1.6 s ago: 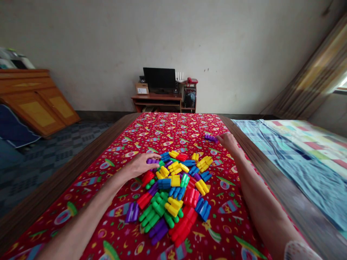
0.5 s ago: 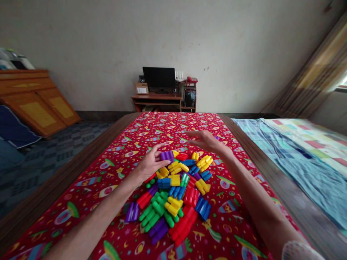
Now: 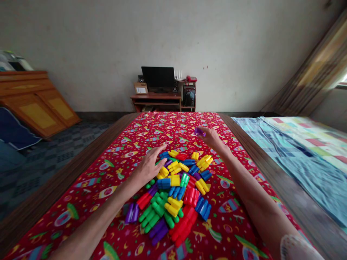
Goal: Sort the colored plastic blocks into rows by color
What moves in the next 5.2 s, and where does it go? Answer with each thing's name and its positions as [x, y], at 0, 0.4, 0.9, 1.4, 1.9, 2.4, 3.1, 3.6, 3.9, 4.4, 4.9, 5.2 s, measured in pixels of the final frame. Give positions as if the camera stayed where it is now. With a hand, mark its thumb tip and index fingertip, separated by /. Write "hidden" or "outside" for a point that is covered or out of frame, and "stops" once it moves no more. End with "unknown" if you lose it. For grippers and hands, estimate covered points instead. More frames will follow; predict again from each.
purple block: [200, 131] [207, 135] stops
purple block: [167, 164] [167, 164] [167, 164] [167, 164] [164, 162] [170, 153] [219, 137] stops
purple block: hidden hidden hidden hidden hidden hidden hidden hidden [167, 173] [167, 173] [168, 151] [171, 148]
green block: hidden hidden hidden hidden hidden hidden hidden hidden hidden hidden [170, 142] [177, 137]
left hand: [166, 159]/[167, 148] [163, 161]/[165, 155] [166, 160]/[164, 155] [166, 166]/[163, 164] [163, 168]/[164, 157] [168, 164]/[169, 157] [163, 167]/[167, 159] [164, 166]/[166, 167] [158, 161]/[164, 162] [161, 158]/[166, 158] [169, 157]/[167, 141] [168, 158]/[170, 155]
right hand: [199, 137]/[196, 133] [210, 135]/[211, 128] [172, 160]/[164, 159] [171, 159]/[170, 162] [169, 165]/[160, 162] [170, 156]/[171, 154] [221, 134]/[223, 137] [179, 165]/[178, 170] [170, 177]/[164, 172] [169, 178]/[164, 170] [162, 156]/[163, 151] [168, 145]/[172, 148]

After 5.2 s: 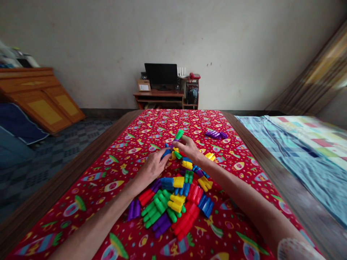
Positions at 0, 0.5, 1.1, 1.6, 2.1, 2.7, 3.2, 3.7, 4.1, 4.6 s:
purple block: [173, 145] [174, 153] [219, 132] [220, 138] stops
green block: [179, 134] [165, 151] [172, 164] stops
blue block: [166, 153] [159, 154] [163, 159] [159, 168] hidden hidden hidden hidden hidden hidden
yellow block: [204, 162] [204, 162] [204, 162] [204, 162] [204, 160] [218, 154] [219, 156] stops
yellow block: [209, 157] [209, 157] [209, 157] [209, 157] [209, 158] [228, 152] [227, 152] [229, 155] stops
left hand: [170, 155]/[173, 152] [171, 153]/[167, 153] [170, 159]/[172, 154] [164, 152]/[165, 147] [164, 155]/[166, 149] [164, 155]/[166, 150] [163, 155]/[165, 150] [163, 155]/[167, 152] stops
right hand: [171, 142]/[175, 145] [177, 159]/[172, 152] [220, 135]/[218, 130] [220, 142]/[219, 134] [206, 165]/[199, 157] [224, 153]/[226, 155] [224, 150]/[225, 151] [227, 147]/[231, 154] [229, 150]/[228, 150] [220, 142]/[221, 142]

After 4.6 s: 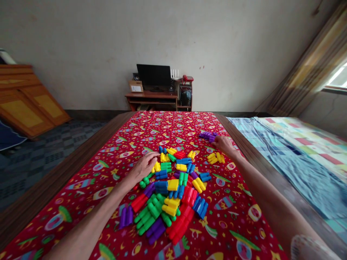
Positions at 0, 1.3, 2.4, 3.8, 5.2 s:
blue block: [184, 161] [183, 162] [186, 155] [169, 159] [164, 163]
yellow block: [212, 158] [212, 158] [212, 158] [208, 152] [205, 148]
left hand: [156, 158]/[161, 157] [157, 158]/[161, 159] [168, 161]/[164, 165] [168, 156]/[168, 154] [169, 163]/[170, 157]
right hand: [213, 143]/[215, 143] [190, 171]/[183, 163] [181, 161]/[182, 160] [207, 155]/[203, 149] [196, 158]/[194, 160]

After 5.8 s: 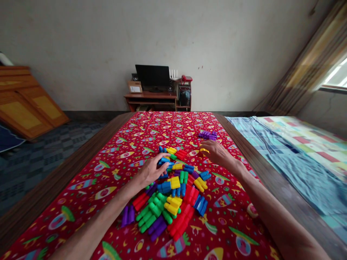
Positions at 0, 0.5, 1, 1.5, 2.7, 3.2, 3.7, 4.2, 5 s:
blue block: [164, 162] [151, 158] [151, 160] hidden [146, 164] stops
yellow block: [171, 151] [170, 150] [210, 140] [215, 152] stops
yellow block: hidden [158, 166] [158, 166] [157, 165] [170, 162] [218, 146] stops
yellow block: hidden [165, 157] [165, 157] [165, 157] [165, 157] [165, 157] [163, 158] [161, 154] [203, 148]
left hand: [170, 162]/[170, 157] [156, 156]/[157, 155] [158, 158]/[160, 156] [160, 165]/[165, 156] [177, 164]/[171, 148] [159, 164]/[166, 158] [156, 163]/[160, 161] [159, 158]/[161, 154] [179, 170]/[180, 167]
right hand: [201, 151]/[200, 153] [170, 151]/[168, 153] [212, 137]/[208, 135] [219, 147]/[215, 145] [176, 172]/[166, 163] [219, 147]/[217, 144] [217, 139]/[215, 140] [186, 165]/[182, 166] [207, 149]/[206, 151]

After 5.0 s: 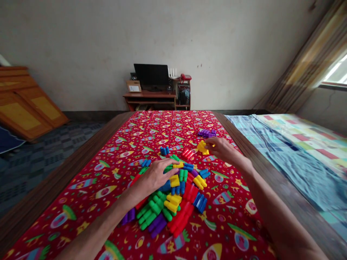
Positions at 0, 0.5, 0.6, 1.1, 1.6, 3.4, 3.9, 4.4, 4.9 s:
yellow block: [202, 146] [212, 146] stops
purple block: [194, 173] [194, 173] [194, 173] [194, 173] [197, 172] [207, 136] hidden hidden hidden
yellow block: [200, 183] [200, 183] [200, 183] [200, 183] [202, 180] [199, 170] stops
purple block: hidden hidden hidden hidden hidden [173, 162] [172, 160] [175, 156] [220, 135]
left hand: [178, 168]/[180, 165] [177, 171]/[181, 169] [177, 173]/[180, 170] [160, 160]/[162, 157] [163, 161]/[168, 162] [171, 162]/[173, 160] [171, 160]/[173, 159] [172, 155]/[170, 155] [167, 156]/[171, 158]
right hand: [206, 147]/[205, 150] [218, 148]/[215, 148] [220, 146]/[218, 146] [196, 168]/[190, 167] [193, 169]/[188, 161] [205, 131]/[203, 133] [195, 134]/[192, 136] [180, 158]/[177, 154] [218, 135]/[221, 138]

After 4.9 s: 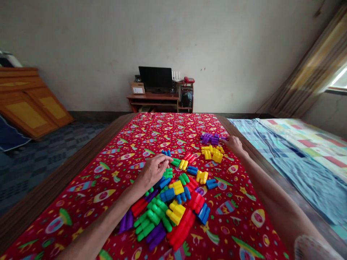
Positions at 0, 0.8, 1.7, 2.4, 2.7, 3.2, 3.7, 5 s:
left hand: [168, 161]/[173, 163] [169, 164]/[174, 166] [168, 165]/[173, 168] stops
right hand: [221, 140]/[224, 143] [213, 144]/[211, 141] [225, 139]/[218, 136] [206, 137]/[207, 138] [205, 134]/[203, 132] [207, 134]/[205, 135] [209, 136]/[209, 139] [209, 134]/[212, 133]

